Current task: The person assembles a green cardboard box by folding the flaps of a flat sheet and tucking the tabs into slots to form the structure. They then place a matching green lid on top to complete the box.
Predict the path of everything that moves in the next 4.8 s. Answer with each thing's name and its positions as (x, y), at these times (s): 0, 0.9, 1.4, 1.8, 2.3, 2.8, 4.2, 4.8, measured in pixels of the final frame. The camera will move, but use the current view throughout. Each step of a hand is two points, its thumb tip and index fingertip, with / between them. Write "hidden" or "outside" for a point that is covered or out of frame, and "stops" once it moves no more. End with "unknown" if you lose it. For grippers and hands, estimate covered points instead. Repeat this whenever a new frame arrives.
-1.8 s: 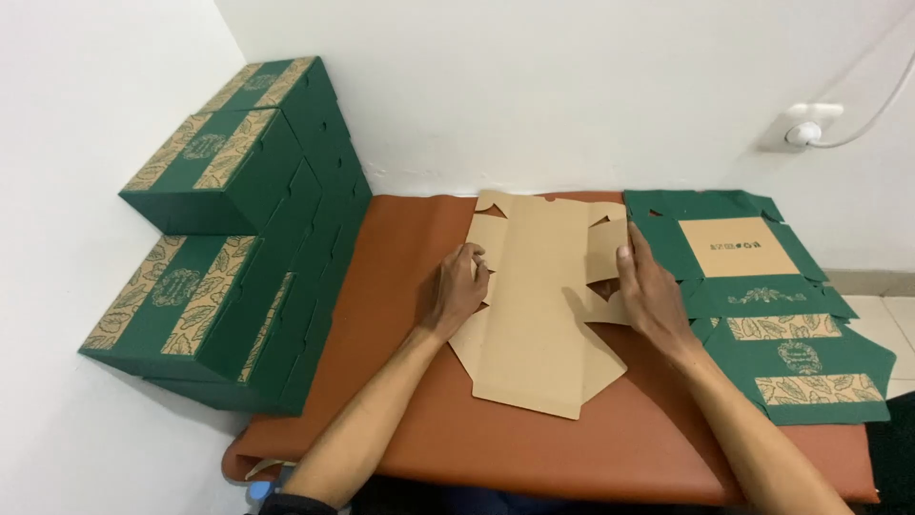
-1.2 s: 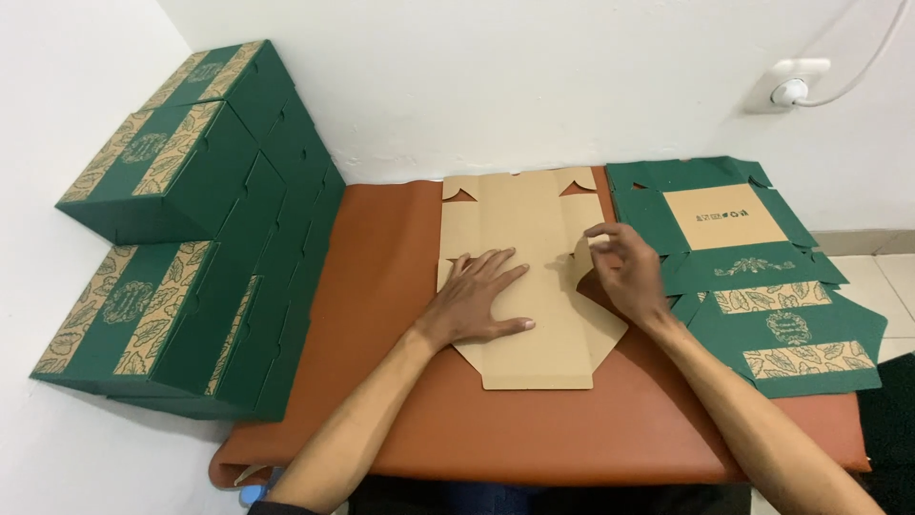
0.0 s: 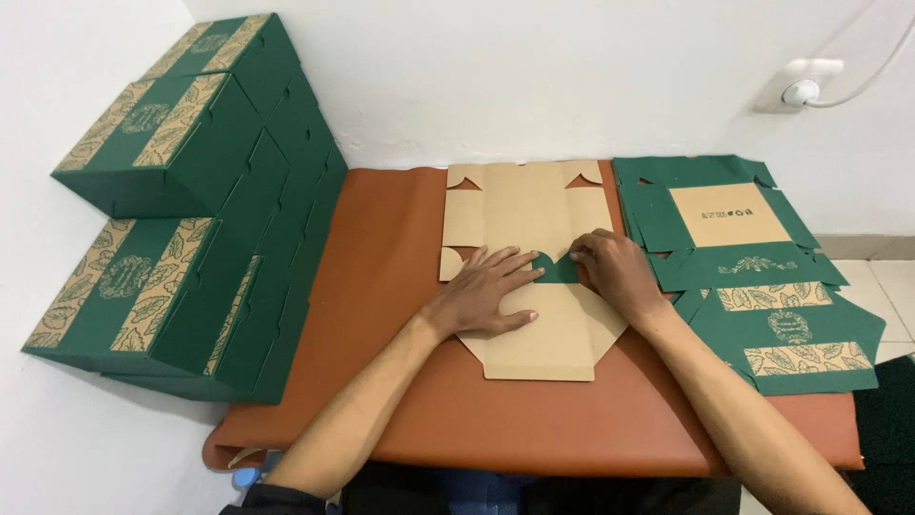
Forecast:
left hand: (536, 317)/(541, 278) (487, 267)/(500, 262) (483, 257)/(480, 256) (480, 280)/(477, 280) (481, 266)/(463, 278) (509, 381)/(498, 329) (527, 343)/(516, 318) (528, 378)/(532, 309)
right hand: (574, 255)/(573, 255) (555, 277)/(528, 267) (552, 274)/(527, 275) (549, 276)/(528, 274) (592, 262)/(600, 268) (558, 397)/(533, 319) (558, 306)/(551, 297) (573, 272)/(572, 282)

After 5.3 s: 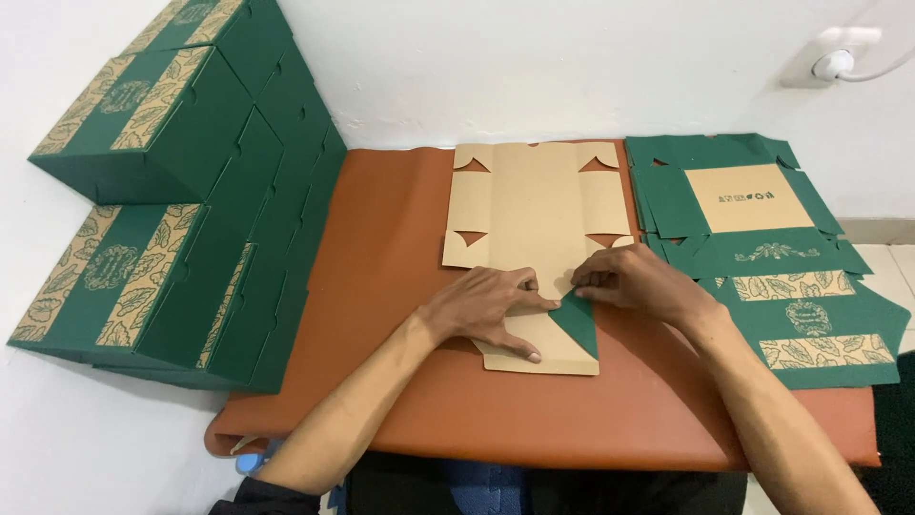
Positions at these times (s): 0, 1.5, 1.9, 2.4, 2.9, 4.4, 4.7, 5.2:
green and brown cardboard box blank: (538, 250) (536, 249) (539, 249) (538, 249) (536, 249) (536, 253) (536, 248) (543, 221)
left hand: (537, 366)/(554, 309) (481, 244)/(470, 259) (498, 280)/(505, 270) (482, 291)/(478, 291) (485, 343)/(480, 335) (512, 381)/(502, 337) (524, 342)/(518, 335) (516, 257)/(476, 189)
right hand: (582, 294)/(577, 286) (548, 291)/(567, 295) (543, 296)/(519, 299) (543, 296)/(517, 306) (542, 294)/(517, 306) (573, 327)/(560, 295) (577, 325)/(552, 295) (607, 238)/(614, 238)

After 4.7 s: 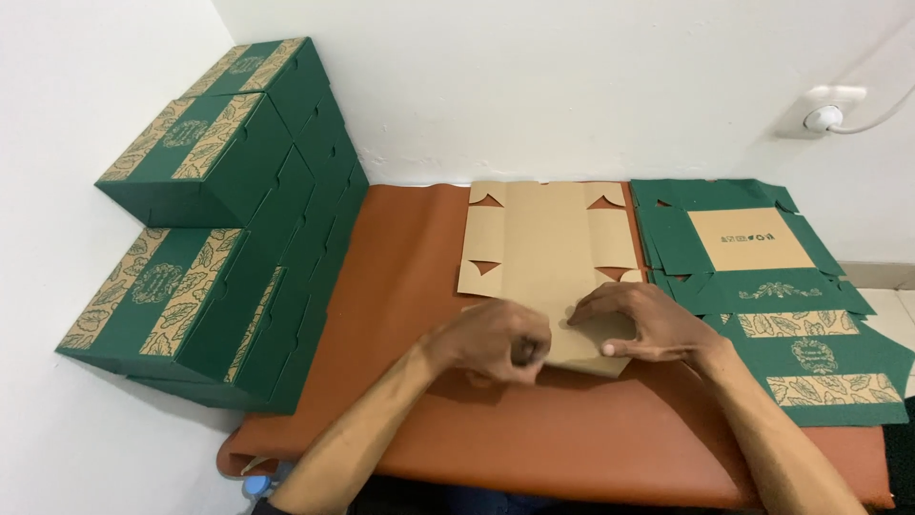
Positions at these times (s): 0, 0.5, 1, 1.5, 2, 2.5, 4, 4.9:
green and brown cardboard box blank: (549, 279) (556, 254) (561, 261) (548, 277) (547, 277) (548, 277) (552, 285) (553, 307)
left hand: (537, 369)/(531, 362) (531, 286)/(495, 221) (523, 262)/(494, 214) (524, 290)/(501, 251) (546, 312)/(547, 272) (539, 302)/(530, 254) (506, 283)/(511, 263) (513, 311)/(542, 284)
right hand: (589, 353)/(564, 325) (617, 272)/(623, 273) (610, 268)/(622, 240) (575, 283)/(586, 262) (556, 305)/(567, 261) (560, 303)/(569, 262) (606, 284)/(630, 270) (574, 311)/(582, 309)

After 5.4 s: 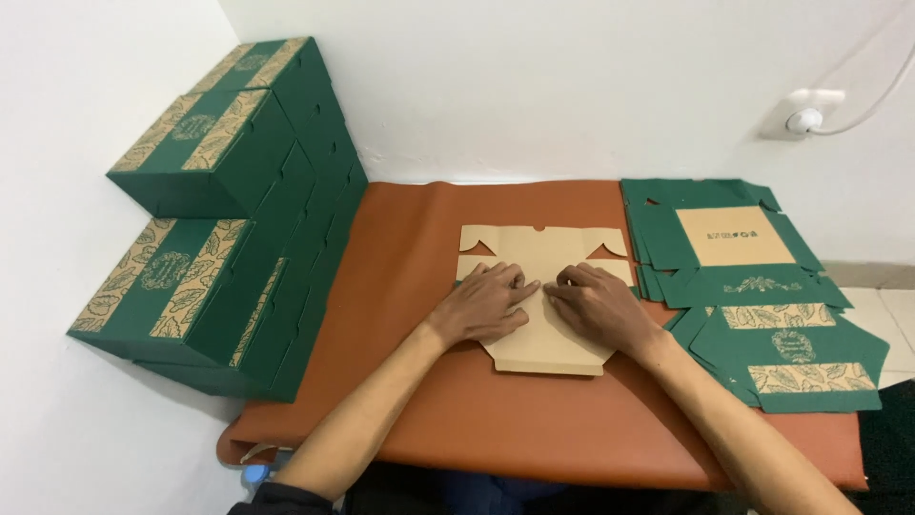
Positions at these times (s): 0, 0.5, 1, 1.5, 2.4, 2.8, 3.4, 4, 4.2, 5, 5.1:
green and brown cardboard box blank: (543, 296) (542, 297) (547, 265) (549, 269) (548, 284) (524, 287) (525, 308) (529, 285) (528, 274) (538, 268) (537, 268)
left hand: (519, 313)/(539, 289) (527, 390)/(545, 320) (519, 304)/(520, 300) (514, 328)/(519, 299) (545, 329)/(552, 289) (542, 317)/(512, 280) (496, 292)/(524, 273) (489, 275)/(492, 252) (488, 275)/(492, 244) (504, 309)/(508, 276) (505, 310)/(508, 275)
right hand: (554, 302)/(552, 294) (553, 295)/(554, 298) (608, 293)/(576, 264) (580, 327)/(570, 309) (569, 281)/(561, 261) (556, 303)/(551, 272) (553, 317)/(551, 256) (546, 304)/(553, 273) (553, 301)/(563, 270) (605, 265)/(633, 300) (605, 268)/(628, 303)

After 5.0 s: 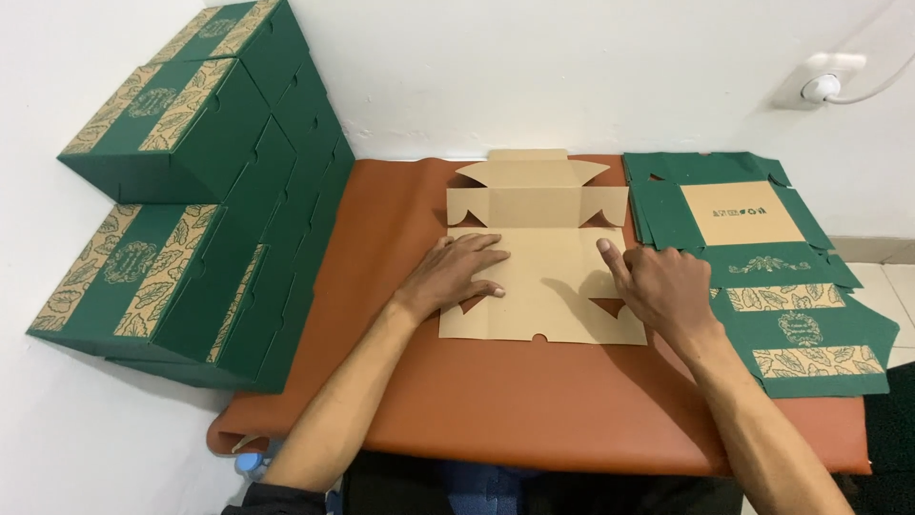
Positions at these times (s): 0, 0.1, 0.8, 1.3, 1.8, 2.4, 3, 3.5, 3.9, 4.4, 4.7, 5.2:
green and brown cardboard box blank: (538, 250) (536, 250) (536, 249) (535, 247) (536, 247) (538, 246) (539, 247) (537, 247) (536, 245) (536, 249) (538, 246) (538, 230)
left hand: (502, 294)/(506, 258) (503, 295)/(505, 258) (505, 293)/(507, 257) (537, 327)/(546, 328) (509, 270)/(499, 283) (494, 247)/(495, 267) (500, 298)/(498, 287) (487, 333)/(483, 326) (512, 310)/(531, 271) (510, 342)/(492, 314) (518, 330)/(520, 300) (527, 283)/(540, 241)
right hand: (608, 247)/(636, 284) (608, 251)/(631, 287) (581, 316)/(571, 306) (597, 327)/(595, 324) (558, 311)/(599, 321) (547, 307)/(575, 316) (547, 315)/(538, 324) (546, 317)/(538, 327) (568, 299)/(532, 278) (584, 327)/(587, 305) (569, 337)/(566, 303) (558, 273)/(547, 242)

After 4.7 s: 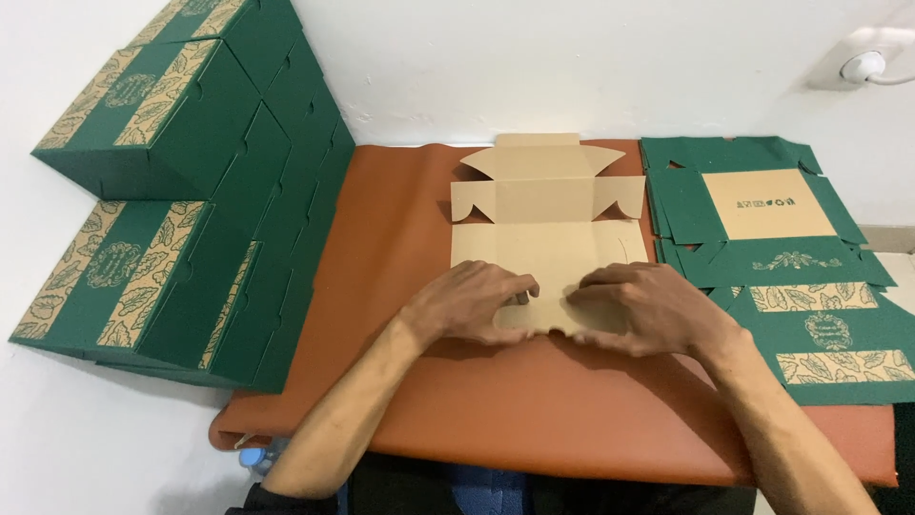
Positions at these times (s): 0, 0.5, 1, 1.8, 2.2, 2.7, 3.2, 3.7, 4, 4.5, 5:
left hand: (525, 331)/(527, 299) (534, 280)/(549, 236) (549, 285)/(548, 240) (561, 317)/(525, 320) (550, 322)/(559, 290) (553, 324)/(561, 289) (549, 313)/(554, 273) (551, 310)/(560, 276) (550, 310)/(558, 279) (544, 302)/(556, 274) (472, 234)/(473, 222)
right hand: (578, 340)/(576, 302) (568, 269)/(557, 236) (553, 287)/(553, 240) (694, 190)/(651, 226) (615, 238)/(613, 227) (611, 225)/(618, 225) (598, 241)/(585, 220) (589, 246)/(595, 244) (598, 279)/(605, 281) (582, 265)/(571, 245) (568, 269)/(557, 249)

